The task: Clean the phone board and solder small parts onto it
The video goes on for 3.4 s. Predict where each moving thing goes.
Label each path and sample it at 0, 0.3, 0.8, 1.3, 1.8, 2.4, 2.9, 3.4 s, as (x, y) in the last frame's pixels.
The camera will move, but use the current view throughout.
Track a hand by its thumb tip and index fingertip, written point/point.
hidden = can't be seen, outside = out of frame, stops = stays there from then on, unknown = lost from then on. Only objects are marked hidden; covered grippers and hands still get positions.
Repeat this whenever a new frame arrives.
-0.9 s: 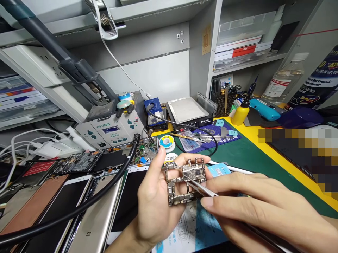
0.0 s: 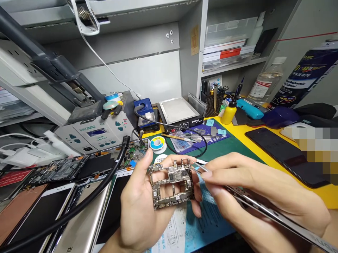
metal tweezers: (256, 205) (257, 208) (247, 210) (247, 211) (265, 198) (264, 201) (265, 169) (260, 133)
left hand: (161, 146)/(197, 161) (163, 148)/(195, 161) (167, 151)/(198, 161) stops
right hand: (218, 193)/(201, 188) (214, 184)/(196, 186) (208, 191)/(192, 192) (210, 192)/(194, 192) (217, 177)/(207, 174) (215, 176)/(201, 178) (216, 156)/(211, 158) (211, 125)/(211, 128)

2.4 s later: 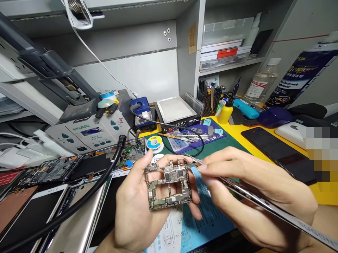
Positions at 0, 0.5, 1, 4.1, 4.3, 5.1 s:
phone circuit board: (168, 185) (169, 183) hidden (180, 195) (181, 199) (177, 200)
metal tweezers: (259, 200) (260, 168) (253, 130) (233, 155) stops
dark blue spray can with red straw: (295, 79) (295, 79) (295, 79) outside outside hidden
right hand: (211, 176)/(197, 178) (213, 156)/(208, 157) (208, 125)/(207, 128) unknown

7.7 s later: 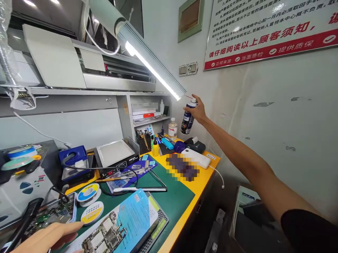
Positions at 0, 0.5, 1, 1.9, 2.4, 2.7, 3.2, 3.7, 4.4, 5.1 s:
phone circuit board: (103, 238) (103, 238) (106, 239) (110, 237) (107, 237) (107, 237) (107, 238) (106, 238) (106, 237) (95, 248)
dark blue spray can with red straw: (189, 117) (181, 128) (177, 129) stops
white toothbrush: (142, 190) (142, 190) (142, 190) (159, 213) (153, 213) (154, 212) (162, 206) (159, 215) (155, 211) (151, 212)
right hand: (187, 100)/(190, 96) (177, 114)/(179, 111) (156, 172)/(156, 170) (170, 214)/(162, 211) (169, 211)/(155, 214) (169, 209)/(155, 212) (171, 207)/(162, 206) (169, 210)/(156, 213) (167, 210)/(155, 212) (163, 211)/(151, 213)

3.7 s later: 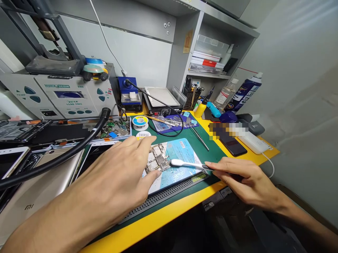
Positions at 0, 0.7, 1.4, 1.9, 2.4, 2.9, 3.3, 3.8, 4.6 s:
phone circuit board: (156, 159) (156, 159) (147, 161) (150, 159) (151, 159) (152, 159) (149, 161) (151, 160) (152, 160)
white toothbrush: (204, 167) (200, 162) (198, 161) (195, 166) (194, 165) (200, 167) (194, 167) (196, 168) (201, 168)

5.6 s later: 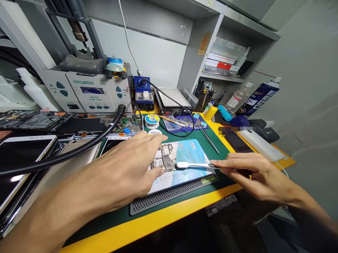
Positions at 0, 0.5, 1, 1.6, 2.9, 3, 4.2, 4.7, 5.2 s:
white toothbrush: (211, 166) (201, 162) (210, 169) (210, 170) (213, 149) (213, 151) hidden (200, 159) (200, 159)
left hand: (161, 165)/(165, 143) (162, 165)/(164, 143) (161, 165)/(164, 143) (162, 164)/(164, 140) (160, 157)/(175, 135) (161, 157)/(176, 134) (162, 164)/(167, 139) (163, 164)/(167, 138) (164, 164)/(169, 136)
right hand: (220, 167)/(206, 164) (219, 165)/(204, 163) (223, 173)/(207, 167) (228, 175)/(210, 168) (217, 153)/(211, 148) (217, 154)/(212, 150) unknown

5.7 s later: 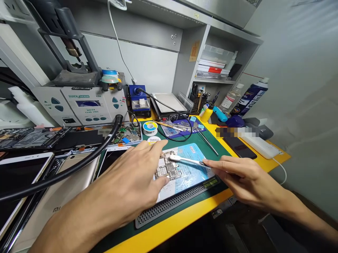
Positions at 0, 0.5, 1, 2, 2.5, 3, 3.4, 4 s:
phone circuit board: (168, 165) (166, 165) (167, 165) (174, 154) (182, 154) (180, 158) (181, 158) (175, 140)
white toothbrush: (202, 164) (210, 180) (213, 176) (222, 176) (221, 176) (220, 176) (220, 176) (228, 141)
left hand: (165, 172)/(168, 146) (165, 171)/(168, 145) (166, 171)/(167, 145) (170, 161)/(177, 131) (171, 167)/(192, 130) (172, 172)/(184, 132) (175, 168)/(185, 133) (172, 150)/(159, 112)
right hand: (218, 170)/(202, 165) (229, 187)/(212, 181) (231, 184)/(212, 175) (230, 175)/(216, 183) (229, 175)/(220, 188) (228, 175)/(217, 187) (227, 175)/(218, 186) (235, 142)/(215, 152)

